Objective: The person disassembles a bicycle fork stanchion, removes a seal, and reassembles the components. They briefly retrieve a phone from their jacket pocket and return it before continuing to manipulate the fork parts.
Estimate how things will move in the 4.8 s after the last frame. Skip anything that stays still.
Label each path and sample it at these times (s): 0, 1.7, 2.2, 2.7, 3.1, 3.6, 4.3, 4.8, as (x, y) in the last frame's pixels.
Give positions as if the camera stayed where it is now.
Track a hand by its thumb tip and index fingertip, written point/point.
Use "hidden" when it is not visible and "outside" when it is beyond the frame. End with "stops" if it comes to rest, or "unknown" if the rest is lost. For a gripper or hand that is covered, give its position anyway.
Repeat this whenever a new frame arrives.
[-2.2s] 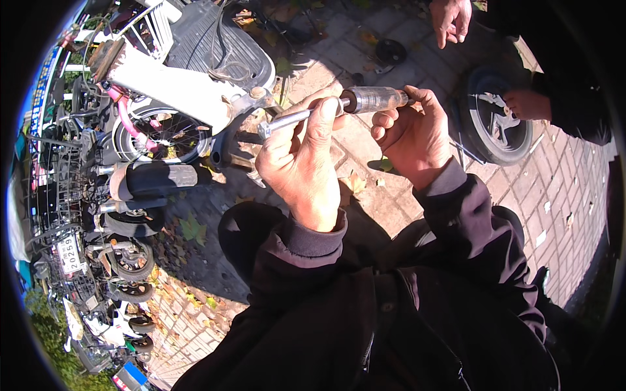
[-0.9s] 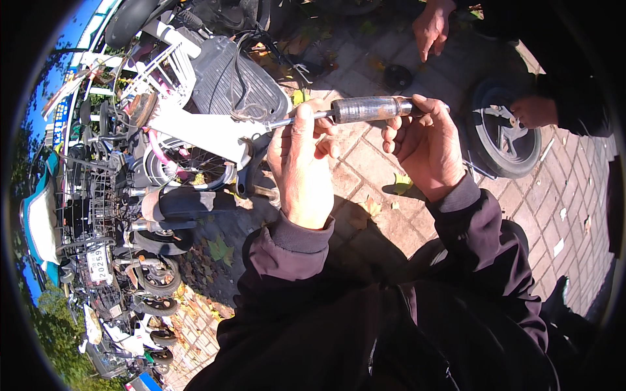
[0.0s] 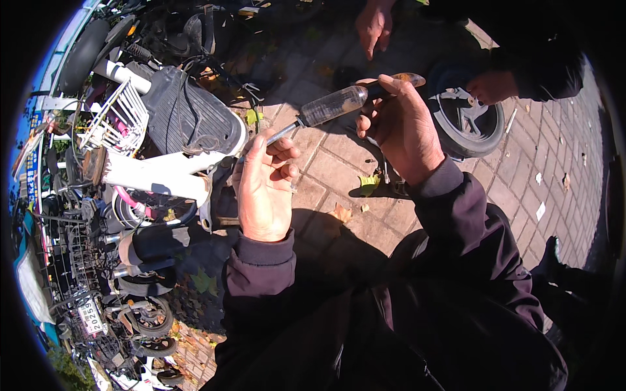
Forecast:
rusty metal fork tube: (360, 96) (368, 108) (363, 178) (332, 202) (322, 205) (325, 207) (391, 119) (453, 179)
long silver bolt: (274, 138) (311, 148) hidden hidden hidden hidden hidden hidden
left hand: (252, 142)/(272, 132) (295, 144)/(309, 143) (295, 145)/(320, 148) (302, 173)/(327, 176) (299, 168)/(326, 170) (294, 170)/(319, 177) (356, 150)/(372, 157) (426, 191)/(425, 196)
right hand: (391, 77)/(362, 84) (411, 83)/(378, 87) (338, 193)/(327, 171) (323, 205)/(317, 189) (314, 211)/(311, 185) (316, 210)/(311, 186) (384, 134)/(378, 130) (459, 175)/(451, 169)

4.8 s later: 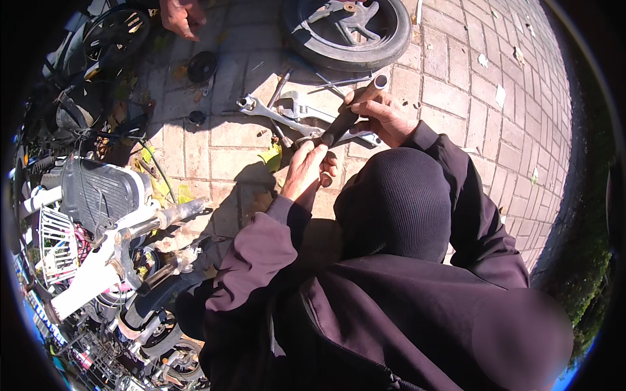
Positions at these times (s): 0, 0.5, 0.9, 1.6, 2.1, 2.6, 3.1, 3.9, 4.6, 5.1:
rusty metal fork tube: (352, 110) (329, 135) (327, 137) (382, 120) (460, 86) (475, 90) (465, 80) (184, 97) (203, 104) (158, 117)
long silver bolt: hidden hidden hidden (348, 129) (404, 104) (444, 88) (434, 87) (153, 180) (211, 168) (232, 162)
left hand: (322, 142)/(328, 146) (316, 177)/(317, 163) (317, 174)/(315, 159) (354, 145)/(342, 123) (320, 174)/(312, 157) (317, 177)/(314, 160) (319, 173)/(314, 160) (166, 186)/(150, 177) (215, 178)/(223, 183) (239, 169)/(231, 168)
right hand: (356, 103)/(346, 99) (327, 147)/(322, 144) (325, 154)/(319, 145) (393, 108)/(391, 111) (454, 79)/(463, 80) (472, 84)/(474, 83) (459, 75)/(460, 75) (180, 61)/(170, 89) (160, 58)/(192, 81) (113, 104)/(154, 113)

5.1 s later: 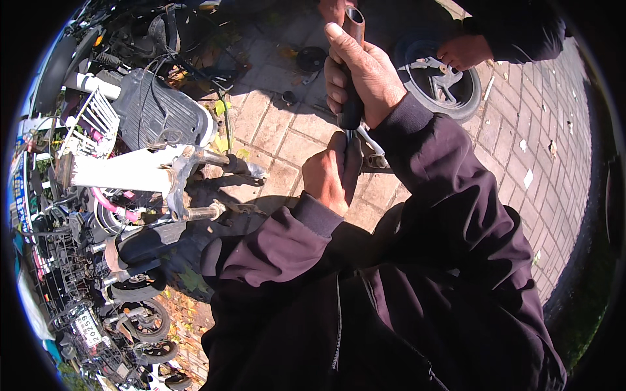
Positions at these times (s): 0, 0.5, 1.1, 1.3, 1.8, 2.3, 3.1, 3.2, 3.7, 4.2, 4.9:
rusty metal fork tube: (352, 70) (316, 139) (302, 141) (314, 126) (320, 114) (338, 151) (349, 131) (355, 132) (365, 130) (362, 136) (362, 136)
long silver bolt: (350, 139) hidden hidden hidden (278, 110) (296, 118) (320, 130) (323, 137) (314, 147) (302, 155) (308, 159)
left hand: (356, 146)/(345, 143) (341, 140)/(333, 115) (302, 135)/(302, 121) (305, 143)/(299, 126) (279, 124)/(260, 91) (273, 130)/(260, 111) (279, 132)/(274, 118) (287, 133)/(283, 119) (315, 157)/(317, 148) (298, 168)/(304, 146) (310, 167)/(311, 157)
right hand: (329, 35)/(342, 66) (294, 178)/(283, 119) (299, 176)/(293, 95) (321, 148)/(307, 76) (330, 129)/(340, 116) (336, 158)/(349, 156) (349, 145)/(363, 139) (357, 145)/(371, 136) (376, 144)/(384, 141) (368, 147)/(387, 141) (357, 159)/(360, 126)

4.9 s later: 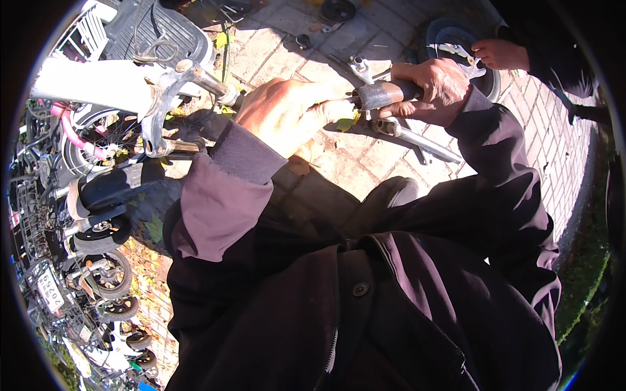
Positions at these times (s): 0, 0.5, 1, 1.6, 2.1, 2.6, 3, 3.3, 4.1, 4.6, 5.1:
rusty metal fork tube: (396, 93) (400, 91) (401, 85) (403, 84) (403, 87) (407, 79) (411, 68) (406, 69) (400, 68) (402, 64) (398, 63)
long silver bolt: (337, 99) (345, 98) (343, 96) (325, 91) (326, 90) (325, 77) (325, 49) (319, 50) (312, 61) (319, 43) (311, 42)
left hand: (341, 107)/(339, 98) (343, 103)/(342, 95) (345, 105)/(341, 103) (339, 97)/(329, 94) (334, 91)/(327, 85) (310, 46)/(322, 72) (294, 44)/(321, 35) (301, 37)/(304, 36) (285, 30)/(289, 48) (295, 36)/(303, 34) (288, 30)/(286, 31)
right hand: (387, 115)/(395, 83) (392, 117)/(392, 91) (394, 115)/(397, 82) (397, 111)/(392, 85) (395, 115)/(394, 96) (396, 105)/(400, 91) (401, 90)/(393, 81) (397, 90)/(386, 80) (391, 91)/(386, 77) (396, 85)/(381, 70) (393, 84)/(378, 70)

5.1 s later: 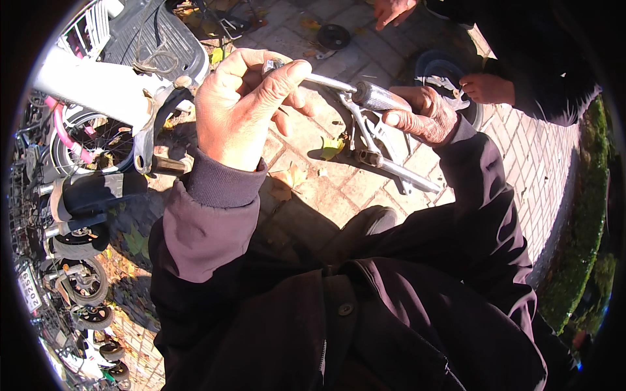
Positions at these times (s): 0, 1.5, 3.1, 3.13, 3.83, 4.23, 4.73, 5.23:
rusty metal fork tube: (389, 101) (370, 113) (365, 112) (365, 112) (364, 111) (362, 107) (354, 111) (357, 111)
long silver bolt: (313, 78) (307, 83) (294, 72) (293, 72) (288, 69) (287, 61) (277, 70) (280, 71)
left hand: (294, 64)/(290, 63) (302, 86)/(300, 42) (294, 57)/(282, 59) (293, 56)/(279, 61) (286, 53)/(290, 57) (278, 47)/(294, 32) (286, 54)/(281, 47) (282, 57)/(284, 57)
right hand: (383, 122)/(369, 106) (376, 141)/(354, 127) (368, 138)/(354, 134) (368, 138)/(354, 133) (369, 133)/(353, 134) (375, 131)/(353, 134) (363, 135)/(347, 136) (369, 137)/(348, 136)

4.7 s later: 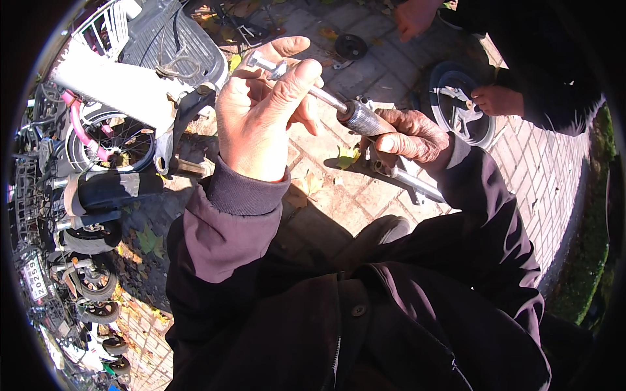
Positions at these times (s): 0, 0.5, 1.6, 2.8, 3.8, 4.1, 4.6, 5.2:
rusty metal fork tube: (372, 123) (375, 124) (376, 64) outside outside outside outside (342, 185)
long silver bolt: (301, 83) (306, 85) (347, 112) (313, 29) (309, 25) (338, 38) (265, 32) (303, 187)
left hand: (311, 68)/(305, 60) (309, 72)/(308, 71) (369, 86)/(361, 108) outside outside outside (339, 30)/(324, 32) (316, 187)/(310, 165)
right hand: (381, 147)/(365, 147) (386, 149)/(366, 147) (370, 16)/(344, 36) outside outside unknown

